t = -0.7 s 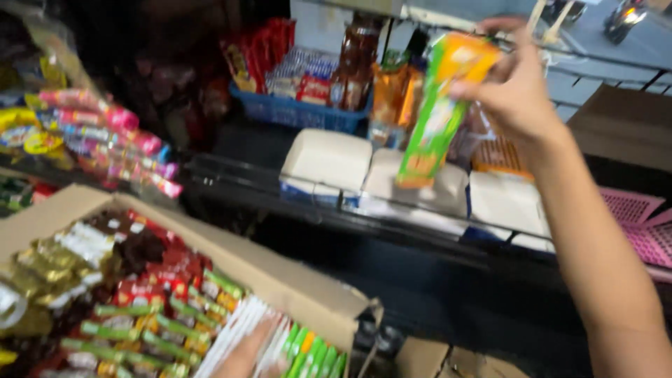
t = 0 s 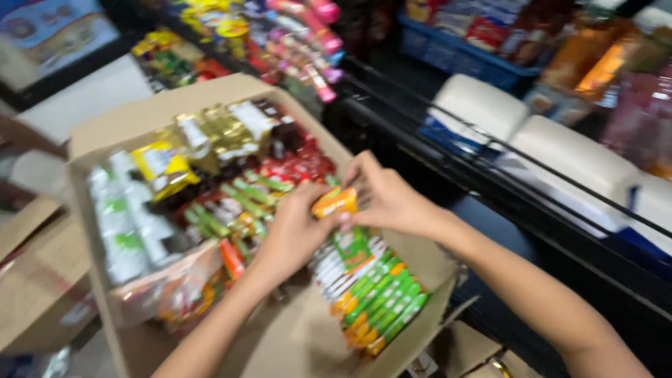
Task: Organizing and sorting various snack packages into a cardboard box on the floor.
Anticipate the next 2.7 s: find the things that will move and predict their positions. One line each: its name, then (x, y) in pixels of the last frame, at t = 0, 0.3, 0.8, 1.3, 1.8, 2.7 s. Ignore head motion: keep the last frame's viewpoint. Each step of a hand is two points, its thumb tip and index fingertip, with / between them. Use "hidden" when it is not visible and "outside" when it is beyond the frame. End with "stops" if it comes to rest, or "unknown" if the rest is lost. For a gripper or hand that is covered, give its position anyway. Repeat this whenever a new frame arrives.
green and orange snack packet: (346, 226) (331, 218) (333, 229) (339, 230) (387, 295) (394, 306)
left hand: (343, 216)/(332, 190) (323, 218)/(309, 195) (308, 255)/(317, 241) (316, 253)/(323, 232) (380, 344)/(382, 300) (397, 339)/(404, 297)
right hand: (343, 225)/(346, 181) (350, 239)/(335, 205) (352, 218)/(338, 209) (356, 216)/(343, 210) (415, 288)/(393, 281) (418, 292)/(415, 292)

